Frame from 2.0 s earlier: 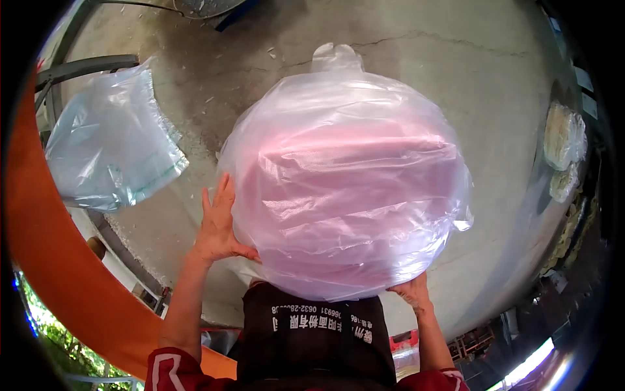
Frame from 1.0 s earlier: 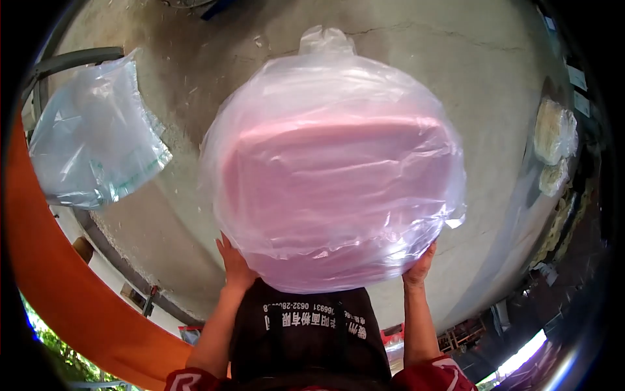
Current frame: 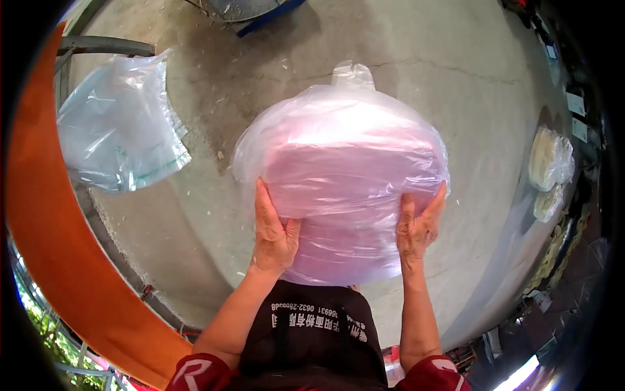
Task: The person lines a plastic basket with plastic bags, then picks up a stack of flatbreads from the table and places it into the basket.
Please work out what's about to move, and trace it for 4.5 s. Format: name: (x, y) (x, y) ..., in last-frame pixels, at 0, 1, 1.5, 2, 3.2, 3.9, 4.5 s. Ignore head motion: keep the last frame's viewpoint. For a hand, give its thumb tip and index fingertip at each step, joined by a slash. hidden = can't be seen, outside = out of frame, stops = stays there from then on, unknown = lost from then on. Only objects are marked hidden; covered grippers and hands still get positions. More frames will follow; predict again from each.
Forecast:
translucent plastic bag: (342, 176) (273, 150) stops
left hand: (303, 214)/(261, 184) (208, 257)/(175, 221) unknown
right hand: (405, 194)/(445, 182) (476, 198)/(485, 184) unknown

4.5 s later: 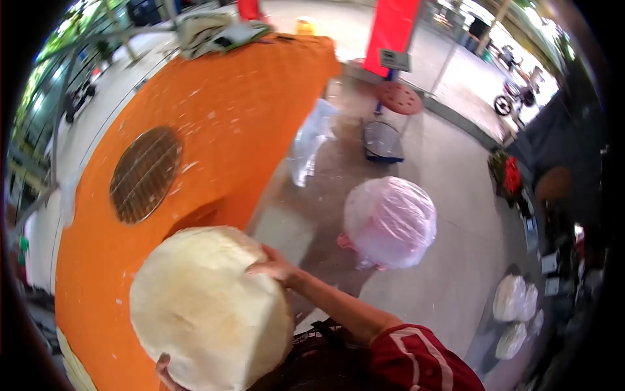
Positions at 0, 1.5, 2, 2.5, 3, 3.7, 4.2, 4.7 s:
translucent plastic bag: (390, 221) (390, 221) (390, 221) (362, 185) (369, 178) (418, 185) (440, 198) (440, 200)
stack of round flatbreads: (207, 311) (404, 214) (404, 214) (404, 214) (404, 214) (404, 214) (410, 212) (399, 216)
left hand: (167, 360)/(171, 343) (379, 186)/(371, 182) (327, 235)/(323, 239) (353, 232)/(350, 236) (365, 243)/(368, 244) (358, 217)/(359, 221) (382, 193)/(372, 204) (378, 178)/(373, 186)
right hand: (254, 272)/(248, 250) (439, 246)/(433, 251) (424, 297)/(424, 303) (432, 331)/(429, 333) (396, 252)/(386, 253) (431, 273)/(426, 268) (444, 213)/(441, 213) (439, 219)/(439, 221)

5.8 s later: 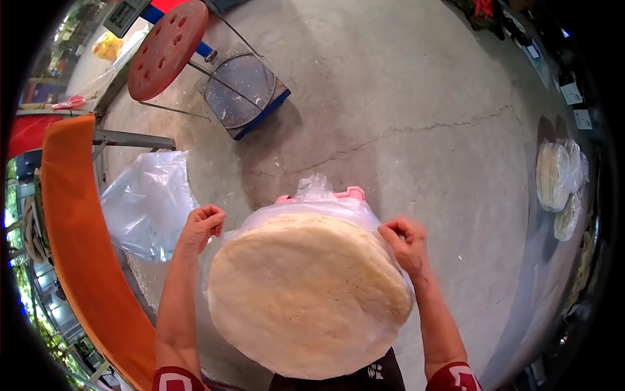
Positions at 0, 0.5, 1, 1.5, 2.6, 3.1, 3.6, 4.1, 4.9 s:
translucent plastic bag: (314, 207) (308, 208) (299, 208) (304, 202) (344, 263) stops
round slatted rack: (130, 381) (130, 381) (130, 381) (130, 381) (130, 381) (130, 381) (130, 381) (130, 381) outside
left hand: (225, 220)/(228, 217) (214, 207)/(219, 208) (212, 227)/(213, 227) (215, 293)/(222, 294) unknown
right hand: (381, 227)/(382, 228) (387, 240)/(391, 232) (388, 221)/(388, 224) (410, 282)/(406, 280) unknown

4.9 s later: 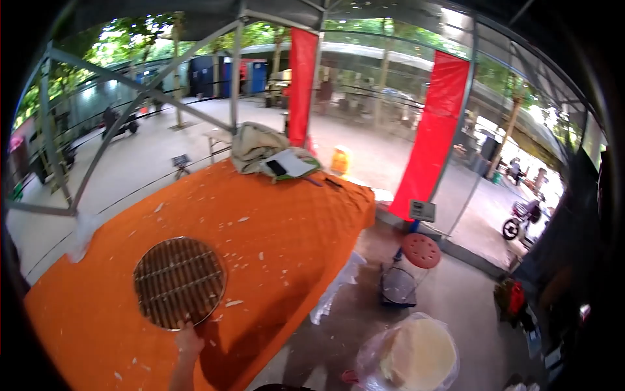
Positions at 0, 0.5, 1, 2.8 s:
round slatted rack: (179, 283) (197, 309) (228, 322) hidden
left hand: (198, 339)/(190, 327) (235, 349)/(232, 340) (273, 366)/(264, 341) unknown
right hand: (378, 383)/(374, 387) (377, 384)/(371, 389) outside unknown

